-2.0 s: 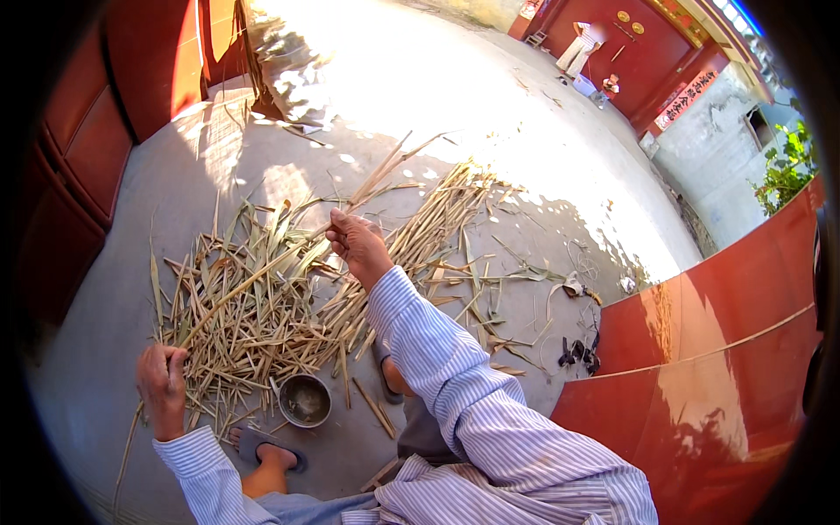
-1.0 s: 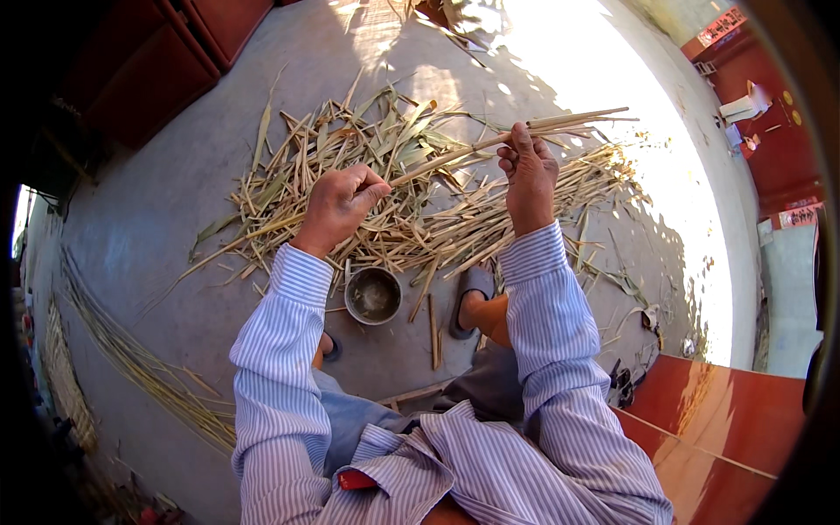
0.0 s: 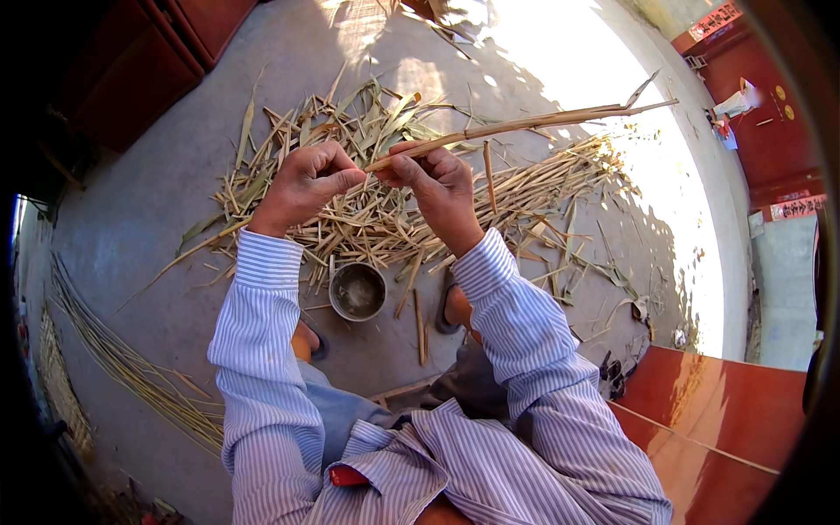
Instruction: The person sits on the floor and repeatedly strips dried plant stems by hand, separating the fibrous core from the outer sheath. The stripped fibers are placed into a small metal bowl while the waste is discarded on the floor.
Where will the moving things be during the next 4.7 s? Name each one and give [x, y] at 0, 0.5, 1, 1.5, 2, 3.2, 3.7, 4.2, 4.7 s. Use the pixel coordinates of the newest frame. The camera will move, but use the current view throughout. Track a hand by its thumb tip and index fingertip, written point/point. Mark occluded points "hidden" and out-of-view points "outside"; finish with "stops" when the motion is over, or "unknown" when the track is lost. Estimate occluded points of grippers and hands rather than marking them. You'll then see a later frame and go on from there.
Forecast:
long dried reed stem: [374, 165] [363, 178] [357, 154] [372, 177] [355, 180] [341, 182] [346, 175] [338, 160] [351, 161]
left hand: [362, 177]/[348, 177] [340, 192]/[331, 191] [342, 172]/[335, 173] [360, 191]/[354, 187] [312, 141]/[309, 146] [290, 164]/[273, 156] [341, 182]/[337, 179] [310, 159]/[308, 158] [302, 155]/[281, 141]
right hand: [400, 157]/[393, 151] [444, 146]/[434, 135] [461, 158]/[453, 162] [474, 132]/[461, 136] [450, 147]/[436, 149] [456, 131]/[445, 136] [451, 119]/[446, 131] [437, 113]/[431, 121] [484, 115]/[476, 114]

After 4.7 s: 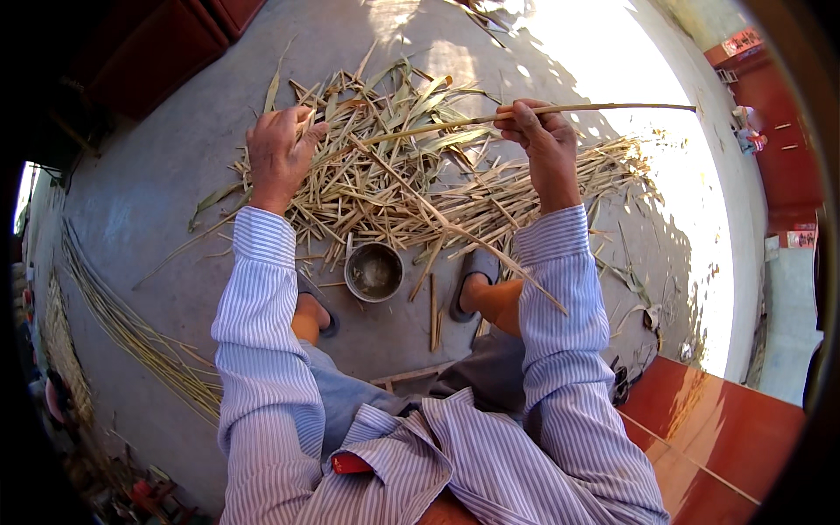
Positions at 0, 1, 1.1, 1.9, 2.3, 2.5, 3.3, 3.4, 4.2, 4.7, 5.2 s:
long dried reed stem: [381, 138] [445, 123] [448, 123] [396, 130] [387, 133] [388, 125] [400, 140] [427, 143] [220, 188] [138, 295] [165, 352]
left hand: [329, 128]/[307, 112] [444, 133]/[431, 128] [445, 134]/[432, 128] [374, 139]/[363, 146] [367, 146]/[355, 150] [378, 135]/[364, 135] [381, 152]/[366, 148] [377, 156]/[362, 152] [377, 173]/[349, 152] [190, 315]/[190, 312] [225, 378]/[223, 376]
right hand: [523, 104]/[514, 102] [493, 107]/[483, 107] [493, 106]/[484, 108] [556, 106]/[548, 99] [560, 115]/[552, 105] [566, 112]/[556, 112] [670, 214]/[647, 201] [645, 192]/[621, 181] [629, 216]/[623, 207] [305, 414]/[272, 363] [514, 266]/[518, 232]

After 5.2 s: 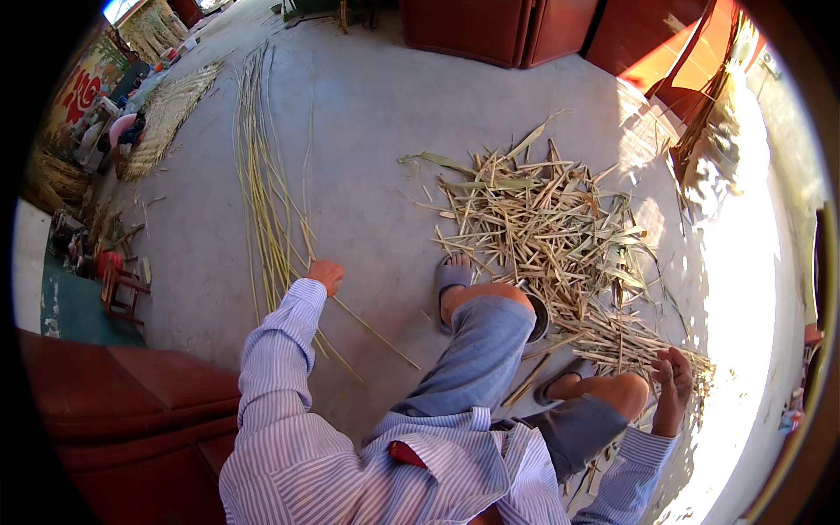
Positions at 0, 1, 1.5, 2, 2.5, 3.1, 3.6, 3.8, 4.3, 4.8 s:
long dried reed stem: [306, 210] [360, 160] stops
long dried reed stem with leaves: hidden hidden hidden [640, 345] [676, 343] [691, 293] [649, 273] [651, 266] [633, 249] [626, 239]
left hand: [336, 280]/[336, 277] [541, 322]/[540, 308] [504, 325]/[514, 310] [520, 316]/[521, 316] [611, 266]/[604, 258] [652, 254]/[646, 248] [646, 224]/[634, 214] [646, 259]/[633, 246] [620, 190]/[608, 185] [623, 238]/[616, 230]
right hand: [666, 361]/[670, 348] [604, 369]/[618, 371] [597, 420]/[596, 421] [615, 330]/[610, 345] [666, 338]/[664, 337] [697, 291]/[693, 288] [676, 284]/[669, 283] [665, 270]/[658, 266] [673, 269]/[668, 264] [661, 264]/[659, 257]

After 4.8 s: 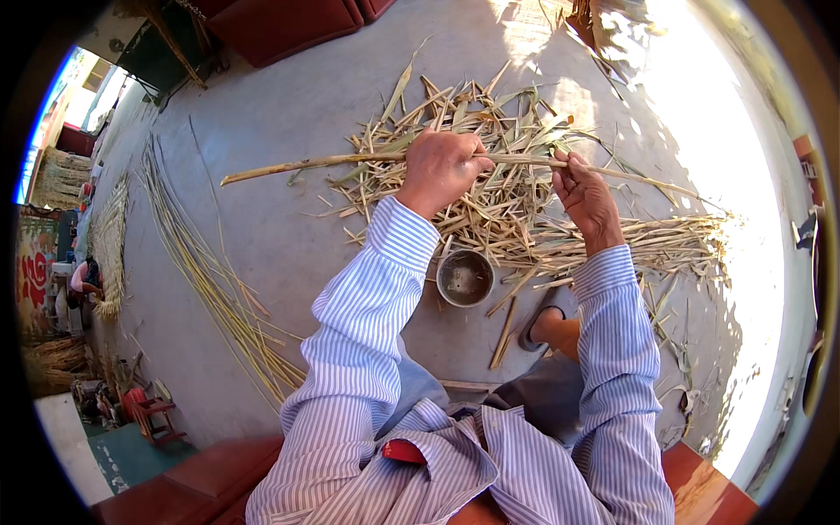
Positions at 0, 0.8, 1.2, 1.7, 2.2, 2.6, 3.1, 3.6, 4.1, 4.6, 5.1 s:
long dried reed stem with leaves: [505, 159] [516, 158] [540, 157] [525, 156] [534, 164] [529, 166] [547, 155] [564, 150] [543, 154] [536, 160] [553, 169]
left hand: [491, 165]/[479, 159] [492, 169]/[484, 161] [466, 163]/[457, 161] [492, 166]/[488, 147] [481, 171]/[474, 165] [416, 114]/[402, 118] [465, 130]/[456, 127] [443, 152]/[432, 150] [486, 153]/[473, 139] [475, 151]/[454, 145] [514, 179]/[504, 166]
right hand: [575, 161]/[570, 153] [552, 149]/[544, 148] [582, 148]/[573, 147] [585, 152]/[571, 162] [588, 158]/[581, 157] [599, 161]/[592, 158] [602, 153]/[593, 154] [635, 155]/[623, 154] [616, 150]/[606, 158] [625, 156]/[616, 165] [593, 160]/[580, 160]

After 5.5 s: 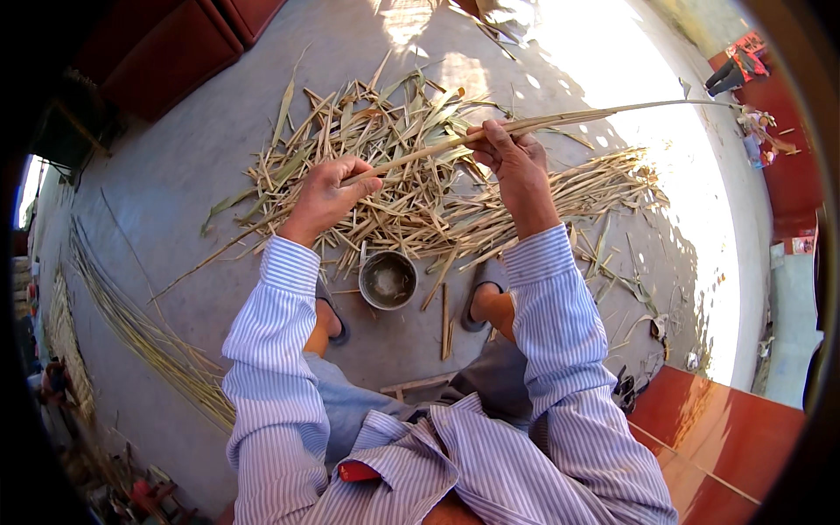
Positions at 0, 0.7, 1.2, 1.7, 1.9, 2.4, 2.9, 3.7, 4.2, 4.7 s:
long dried reed stem with leaves: [427, 151] [411, 150] [421, 146] [455, 145] [468, 134] [484, 148] [509, 140] [541, 154] [488, 160] [486, 148]
left hand: [377, 181]/[370, 177] [349, 166]/[344, 165] [393, 161]/[384, 153] [411, 156]/[404, 142] [413, 149]/[405, 138] [375, 107]/[358, 100] [383, 158]/[372, 154] [448, 157]/[443, 154] [420, 174]/[409, 167] [444, 143]/[424, 121]
right hand: [497, 122]/[486, 125] [519, 121]/[509, 121] [485, 126]/[475, 124] [495, 137]/[487, 136] [538, 131]/[528, 127] [558, 141]/[547, 142] [581, 139]/[571, 141] [538, 144]/[526, 149] [560, 146]/[548, 156] [539, 135]/[523, 149]

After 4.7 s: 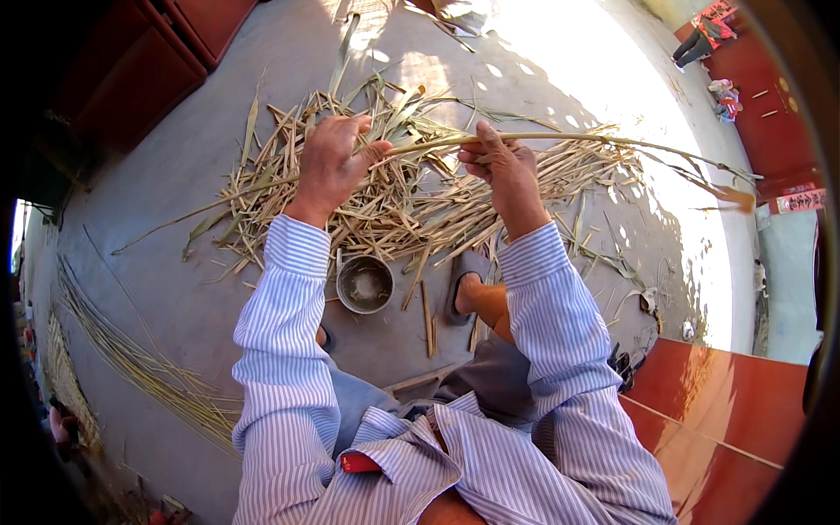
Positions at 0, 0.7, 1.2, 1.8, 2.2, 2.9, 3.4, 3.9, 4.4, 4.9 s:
long dried reed stem with leaves: [433, 143] [420, 137] [418, 140] [410, 153] [368, 158] [280, 185] [297, 191] [271, 190] [401, 158] [417, 173]
left hand: [390, 144]/[370, 126] [346, 151]/[340, 140] [385, 151]/[370, 132] [304, 126]/[288, 122] [376, 163]/[361, 157] [268, 195]/[253, 193] [287, 198]/[272, 196] [248, 205]/[233, 209] [391, 175]/[383, 163] [309, 112]/[307, 119]
right hand: [484, 123]/[472, 139] [501, 130]/[491, 125] [479, 134]/[466, 132] [496, 139]/[486, 139] [528, 129]/[517, 130] [465, 128]/[449, 133] [516, 126]/[494, 123] [472, 124]/[452, 129] [456, 144]/[440, 138] [496, 149]/[483, 148]

